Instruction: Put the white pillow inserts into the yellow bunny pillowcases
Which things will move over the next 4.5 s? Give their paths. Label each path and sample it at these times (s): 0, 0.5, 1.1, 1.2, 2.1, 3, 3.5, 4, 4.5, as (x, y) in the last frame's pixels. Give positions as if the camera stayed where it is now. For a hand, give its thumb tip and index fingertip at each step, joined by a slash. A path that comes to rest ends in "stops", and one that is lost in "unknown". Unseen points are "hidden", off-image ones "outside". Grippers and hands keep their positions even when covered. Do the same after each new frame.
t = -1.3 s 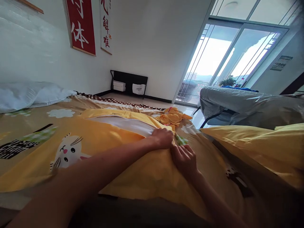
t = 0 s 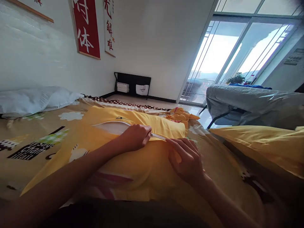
pillow in yellow bunny pillowcase: (135, 149) (131, 149) (134, 147) (133, 146) (136, 149) (144, 145) stops
left hand: (149, 134)/(146, 138) (146, 139)/(143, 141) (142, 133)/(138, 139) (140, 132)/(136, 138) (118, 124)/(112, 129) (143, 133)/(142, 133) (141, 130)/(139, 135) (131, 131)/(126, 136) (114, 129)/(109, 135)
right hand: (169, 146)/(165, 141) (151, 141)/(148, 143) (155, 140)/(153, 143) (156, 140)/(155, 142) (157, 145)/(161, 131) (178, 135)/(174, 131) (149, 143)/(144, 139) (146, 147)/(139, 140) (145, 148)/(137, 142)

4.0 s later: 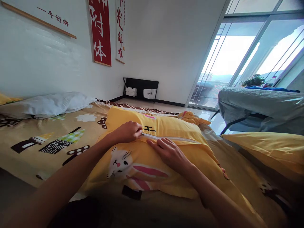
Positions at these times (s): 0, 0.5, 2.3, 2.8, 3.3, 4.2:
pillow in yellow bunny pillowcase: (156, 146) (155, 147) (154, 143) (156, 140) (148, 146) (151, 152)
left hand: (142, 132)/(137, 137) (126, 130)/(122, 135) (121, 125)/(114, 126) (115, 123)/(115, 127) (103, 124)/(104, 125) (139, 143)/(127, 141)

